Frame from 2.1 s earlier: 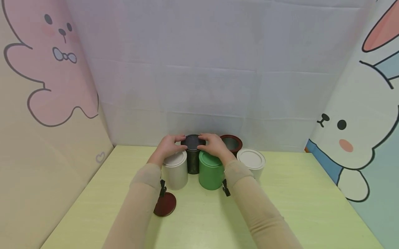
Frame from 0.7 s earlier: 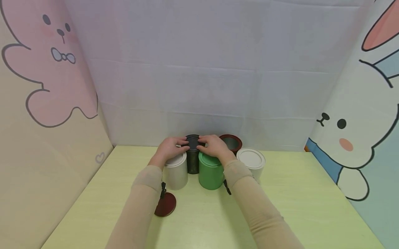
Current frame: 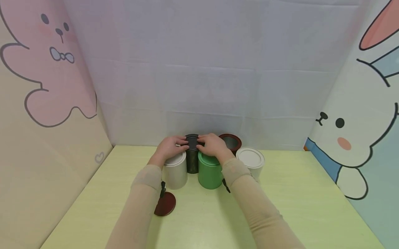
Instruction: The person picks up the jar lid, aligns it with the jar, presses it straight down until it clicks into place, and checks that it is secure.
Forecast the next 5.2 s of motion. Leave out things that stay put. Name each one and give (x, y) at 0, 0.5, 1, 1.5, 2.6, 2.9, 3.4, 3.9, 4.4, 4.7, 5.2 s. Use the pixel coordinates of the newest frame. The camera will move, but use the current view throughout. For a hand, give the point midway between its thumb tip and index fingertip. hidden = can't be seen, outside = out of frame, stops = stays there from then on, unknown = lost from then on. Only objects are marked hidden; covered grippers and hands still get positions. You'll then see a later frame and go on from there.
left hand: (188, 144) (188, 145) (187, 145) (188, 145) (187, 145) (187, 145) (187, 144) (182, 144) (167, 159) (159, 171) (157, 185)

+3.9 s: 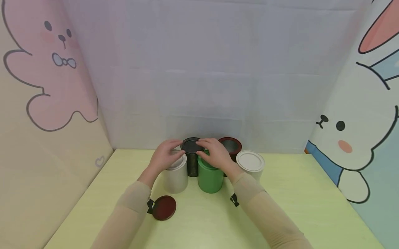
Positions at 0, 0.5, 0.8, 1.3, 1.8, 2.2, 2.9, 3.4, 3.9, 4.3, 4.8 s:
dark red round jar lid: (164, 207) (164, 207) (164, 207) (164, 207) (164, 207) (164, 207) (163, 208) (164, 209) (167, 208) (170, 204) (177, 200)
left hand: (182, 147) (167, 162) (159, 174) (157, 189) (160, 201) (160, 206) (160, 210) (161, 212) (163, 212) (166, 207) (173, 204)
right hand: (195, 149) (184, 172) (178, 189) (175, 199) (173, 204) (170, 205) (169, 209) (170, 209) (173, 208) (177, 205) (182, 200)

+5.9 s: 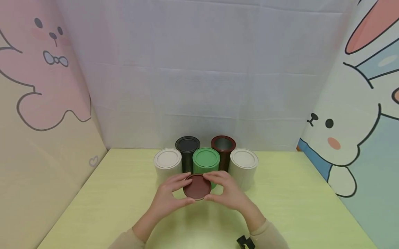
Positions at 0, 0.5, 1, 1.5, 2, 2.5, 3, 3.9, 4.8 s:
dark red round jar lid: (197, 187) (207, 177) (216, 161) (222, 145) stops
left hand: (193, 191) (201, 178) (209, 163) (213, 146) (216, 141) (218, 141) (218, 142) (219, 145) (218, 147)
right hand: (203, 188) (213, 178) (221, 162) (224, 146) (227, 141) (228, 141) (228, 142) (227, 144) (227, 147)

